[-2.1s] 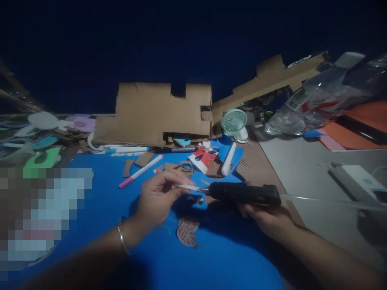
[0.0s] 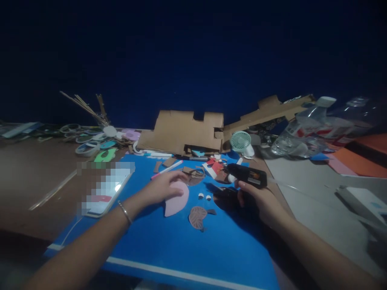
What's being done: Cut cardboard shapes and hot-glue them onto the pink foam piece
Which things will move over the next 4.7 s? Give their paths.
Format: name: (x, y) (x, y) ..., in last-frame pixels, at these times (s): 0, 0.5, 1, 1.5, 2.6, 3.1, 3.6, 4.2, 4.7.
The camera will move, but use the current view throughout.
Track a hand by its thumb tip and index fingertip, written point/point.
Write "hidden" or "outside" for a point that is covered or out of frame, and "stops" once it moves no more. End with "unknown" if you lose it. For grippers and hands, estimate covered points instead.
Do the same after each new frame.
black hot glue gun: (247, 176) (245, 177) (243, 178) (242, 178) (243, 179) (243, 178) (242, 178) (243, 182) (242, 185)
pink foam piece: (177, 199) (186, 200) (186, 199) (186, 194) stops
pointed patterned cardboard leaf: (196, 221) (196, 221) (192, 227) (198, 229) stops
small black-and-white eye cutout: (209, 197) (209, 197) (209, 197) (209, 197) (209, 197) (209, 197) (209, 198) (212, 185) (211, 184)
left hand: (183, 191)/(188, 180) (193, 196)/(204, 193) (196, 211)/(198, 183) (196, 200)/(198, 195) (192, 190)/(189, 196) (200, 184)/(195, 194) (210, 199)/(210, 196) (206, 184)/(212, 182) (205, 180)/(210, 180)
right hand: (238, 181)/(240, 196) (235, 183)/(240, 201) (235, 183)/(242, 206) (235, 184)/(242, 206) (235, 184)/(241, 205) (234, 184)/(240, 205) (234, 183)/(238, 201) (237, 187)/(235, 196) (236, 193)/(234, 199)

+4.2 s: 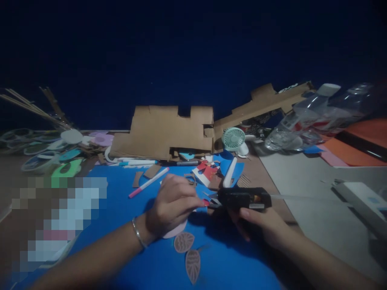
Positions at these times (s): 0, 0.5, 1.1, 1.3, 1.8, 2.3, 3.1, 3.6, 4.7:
small black-and-white eye cutout: (206, 204) (205, 204) (204, 204) (204, 205) (204, 203) (204, 203) (203, 202) (179, 203) (179, 214)
left hand: (198, 207)/(206, 205) (197, 203)/(203, 203) (197, 204)/(203, 204) (198, 203)/(203, 203) (196, 203)/(201, 202) (195, 202)/(202, 203) (195, 201)/(201, 200) (179, 196)/(177, 202) (180, 208)/(178, 213)
right hand: (238, 208)/(235, 216) (236, 216)/(234, 219) (235, 217)/(238, 227) (235, 217)/(241, 231) (238, 216)/(232, 219) (238, 217)/(232, 220) (236, 217)/(238, 227) (236, 203)/(233, 209) (236, 204)/(231, 211)

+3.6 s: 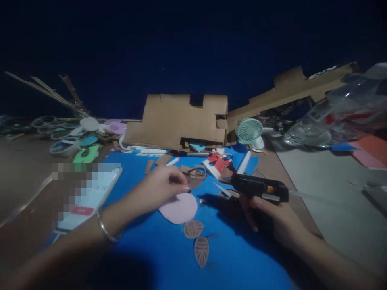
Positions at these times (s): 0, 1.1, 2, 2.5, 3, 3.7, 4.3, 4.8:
pink foam piece: (179, 207) (179, 207) (181, 211) (182, 211) (184, 208) (181, 210) (178, 208) (188, 210)
rounded patterned cardboard leaf: (193, 229) (193, 229) (193, 229) (193, 229) (193, 229) (193, 229) (172, 219) (188, 215)
small black-and-white eye cutout: (189, 191) (188, 202) (188, 201) (188, 201) (188, 202) (188, 203) (181, 194) hidden
left hand: (190, 184)/(188, 190) (190, 197)/(187, 201) (190, 194)/(189, 198) (190, 195)/(188, 198) (182, 216)/(189, 198) (185, 225)/(192, 191) (178, 217)/(193, 185) (186, 227)/(188, 196)
right hand: (250, 196)/(246, 202) (249, 197)/(243, 204) (248, 199)/(243, 207) (247, 200)/(243, 207) (246, 200)/(243, 208) (246, 200)/(243, 209) (245, 201)/(242, 208) (245, 201)/(239, 208)

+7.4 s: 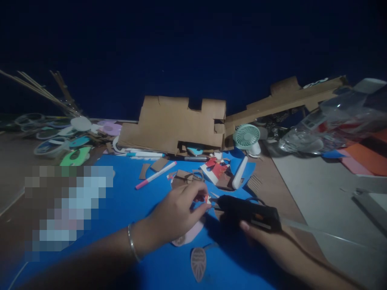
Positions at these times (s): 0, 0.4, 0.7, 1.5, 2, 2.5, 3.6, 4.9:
black hot glue gun: (248, 212) (249, 211) (248, 210) (249, 211) (248, 193) hidden (249, 200) (257, 190)
pink foam piece: (189, 231) (189, 231) (189, 231) (189, 231) (189, 231) (222, 219) (221, 217) (217, 214)
left hand: (208, 205)/(208, 198) (206, 204)/(208, 197) (206, 204)/(207, 197) (207, 206)/(208, 198) (196, 179)/(199, 181) (325, 225)/(316, 222) (330, 216)/(332, 219) (202, 212)/(216, 209)
right hand: (237, 221)/(245, 229) (238, 219)/(241, 222) (239, 220)/(241, 222) (237, 220)/(247, 233) (243, 205)/(242, 221) (244, 212)/(248, 234) (245, 205)/(246, 212) (245, 198)/(236, 196)

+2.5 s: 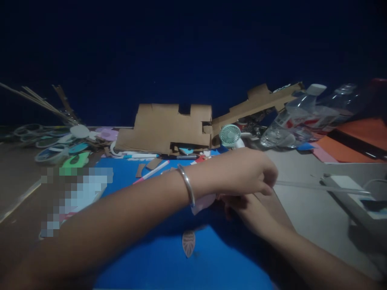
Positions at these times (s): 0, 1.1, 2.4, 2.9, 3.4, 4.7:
black hot glue gun: hidden (228, 185) (235, 177) (228, 176) (232, 176) (225, 193)
left hand: (274, 192)/(269, 192) (277, 185)/(277, 187) (191, 200)/(203, 198) (196, 215)/(202, 215) (197, 188)/(197, 190) (195, 193)/(195, 181)
right hand: (223, 194)/(227, 211) (224, 189)/(226, 196) (223, 183)/(219, 184) (221, 184)/(215, 180) (223, 182)/(218, 188) (220, 199)/(231, 215)

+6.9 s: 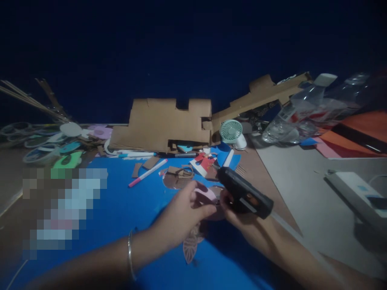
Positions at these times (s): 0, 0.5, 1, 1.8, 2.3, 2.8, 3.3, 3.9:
black hot glue gun: (244, 188) (241, 179) (240, 179) (238, 180) (239, 179) (232, 182) stops
pink foam piece: (207, 197) (220, 212) (220, 212) (219, 210) (209, 204) stops
small black-and-white eye cutout: hidden hidden hidden (218, 201) (201, 191) (198, 195) stops
left hand: (212, 207)/(208, 194) (219, 204)/(223, 198) (218, 203)/(224, 197) (218, 203)/(221, 196) (205, 195)/(207, 191) (199, 197)/(201, 193) (199, 198)/(202, 193) (189, 199)/(200, 194)

